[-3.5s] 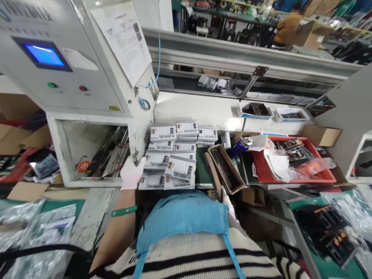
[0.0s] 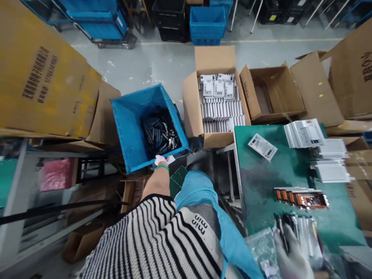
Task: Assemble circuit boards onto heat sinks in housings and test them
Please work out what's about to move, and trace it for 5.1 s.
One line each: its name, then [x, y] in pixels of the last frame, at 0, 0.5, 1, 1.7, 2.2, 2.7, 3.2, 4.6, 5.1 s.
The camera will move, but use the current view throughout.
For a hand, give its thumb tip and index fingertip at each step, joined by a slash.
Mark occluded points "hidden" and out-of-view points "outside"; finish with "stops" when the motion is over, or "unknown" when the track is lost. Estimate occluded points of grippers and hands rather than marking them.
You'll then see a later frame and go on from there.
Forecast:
right hand: [276, 233]/[284, 228] [265, 255]/[272, 245] outside/[261, 271] outside outside outside outside outside outside

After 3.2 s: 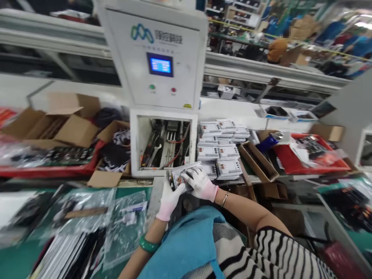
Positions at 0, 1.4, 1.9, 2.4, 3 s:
stack of white housings with circuit boards: [185, 174] [170, 132] [171, 131] [175, 130] [175, 130]
left hand: [183, 182]/[167, 171] [128, 252]/[132, 264] [128, 250]/[130, 266] [128, 251]/[129, 269] outside
right hand: [185, 190]/[180, 175] [170, 140]/[165, 126] [169, 139]/[165, 126] [152, 144]/[152, 136] [152, 263]/[152, 264]

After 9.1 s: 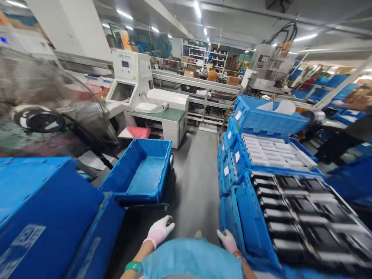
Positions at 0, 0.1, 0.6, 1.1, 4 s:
left hand: [172, 224]/[173, 221] [178, 202]/[177, 200] [184, 140]/[183, 142] [191, 118]/[190, 119] [161, 106]/[157, 107]
right hand: [216, 230]/[223, 238] [211, 199]/[217, 205] [207, 146]/[208, 148] [208, 119]/[208, 121] [173, 93]/[173, 94]

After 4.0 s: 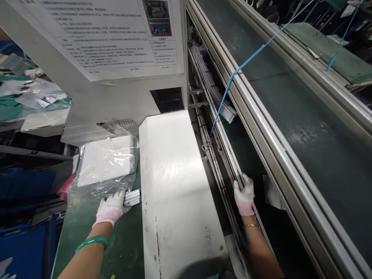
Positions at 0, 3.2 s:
left hand: [128, 205]/[126, 192] [183, 232]/[180, 218]
right hand: [237, 180]/[241, 175] [238, 149]/[248, 147]

